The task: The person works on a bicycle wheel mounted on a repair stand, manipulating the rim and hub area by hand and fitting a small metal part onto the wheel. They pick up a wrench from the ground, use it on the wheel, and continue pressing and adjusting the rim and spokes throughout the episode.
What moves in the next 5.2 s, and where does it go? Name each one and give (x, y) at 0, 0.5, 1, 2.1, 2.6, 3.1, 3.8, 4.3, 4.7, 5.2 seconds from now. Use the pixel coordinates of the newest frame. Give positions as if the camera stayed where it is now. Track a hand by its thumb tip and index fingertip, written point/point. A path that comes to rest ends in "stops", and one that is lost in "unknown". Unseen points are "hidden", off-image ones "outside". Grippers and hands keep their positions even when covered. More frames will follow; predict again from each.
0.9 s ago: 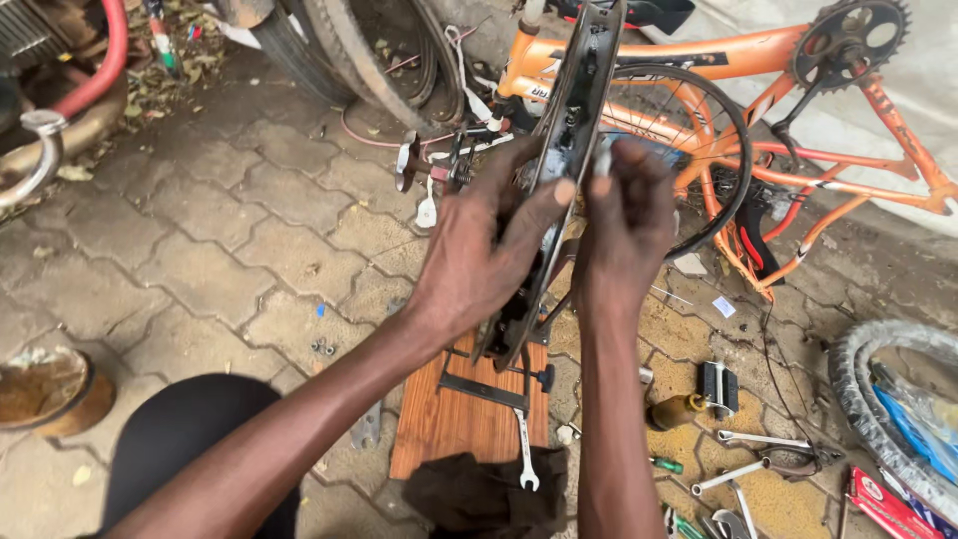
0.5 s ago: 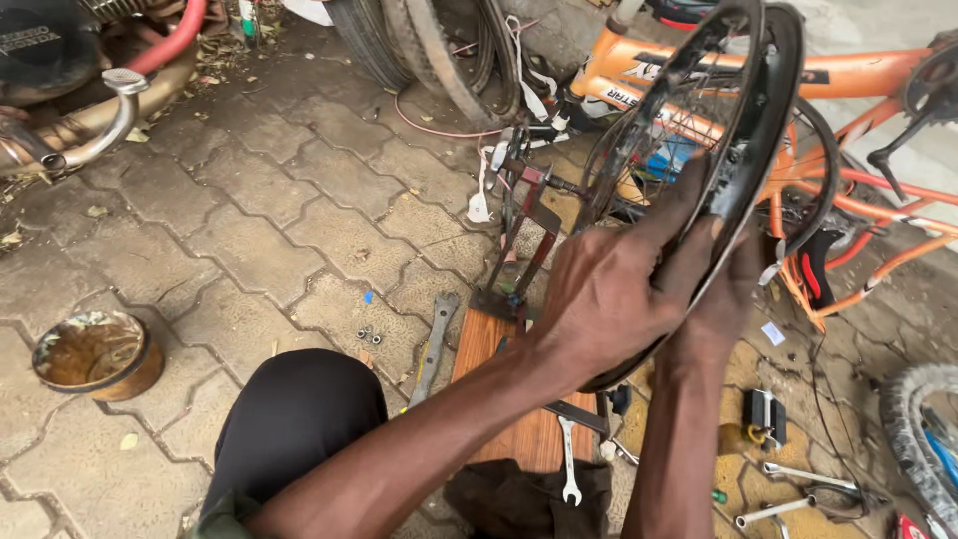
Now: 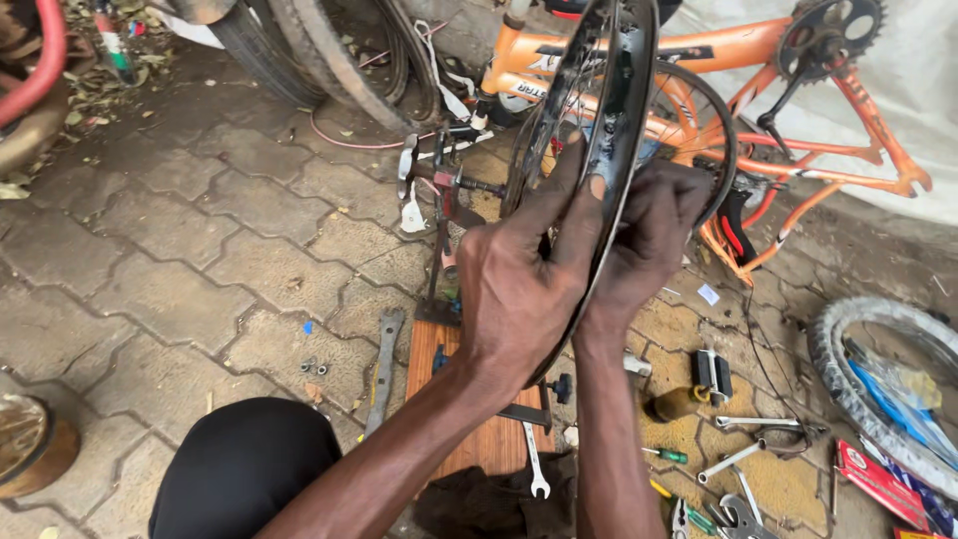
black spoked bicycle wheel rim: (587, 177) (584, 189) stops
left hand: (580, 197)/(568, 148) (586, 198)/(567, 146) (572, 242)/(563, 149) (580, 242)/(572, 158) (575, 268)/(565, 168) (580, 260)/(561, 165) (584, 228)/(576, 134) (566, 269)/(555, 164) (571, 259)/(559, 162) (565, 254)/(559, 162)
right hand: (594, 190)/(620, 226) (585, 212)/(607, 218) (619, 197)/(648, 168) (611, 176)/(617, 178) (605, 220)/(605, 201) (599, 197)/(623, 195) (622, 186)/(626, 193) (594, 219)/(607, 192) (588, 194)/(610, 167) (592, 183)/(606, 181)

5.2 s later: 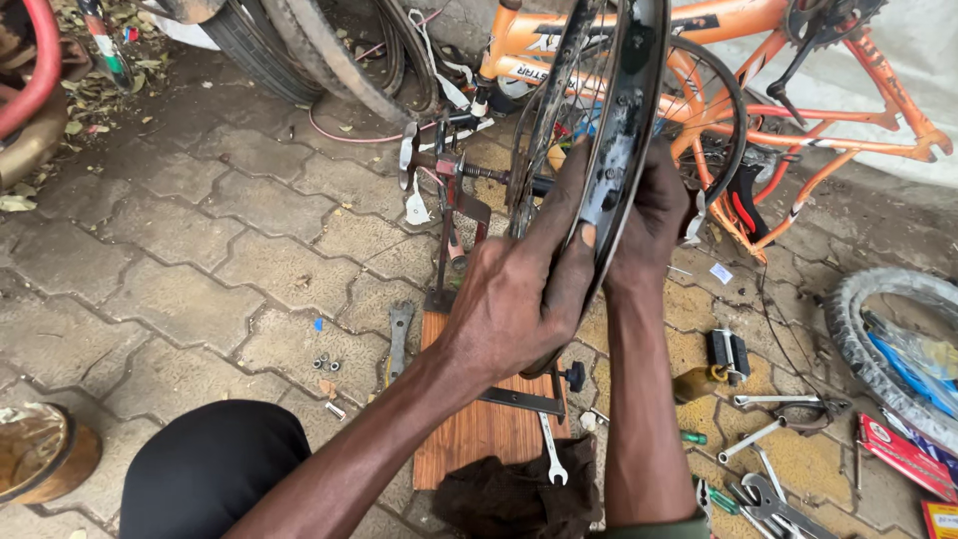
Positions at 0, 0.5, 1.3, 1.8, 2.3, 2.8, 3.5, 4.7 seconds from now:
black spoked bicycle wheel rim: (591, 172) (589, 171) (590, 168) (593, 168) (591, 170) (585, 173) (586, 201) (561, 218)
left hand: (571, 239)/(562, 145) (572, 233)/(559, 132) (577, 224)/(556, 135) (582, 221)/(552, 131) (576, 219)/(570, 140) (569, 205)/(567, 121) (528, 263)/(530, 306) (603, 267)/(537, 285)
right hand: (596, 166)/(610, 163) (596, 217)/(610, 188) (590, 205)/(600, 172) (599, 193)/(620, 213) (598, 206)/(614, 191) (595, 208)/(596, 178) (680, 129)/(686, 124) (667, 127)/(684, 141)

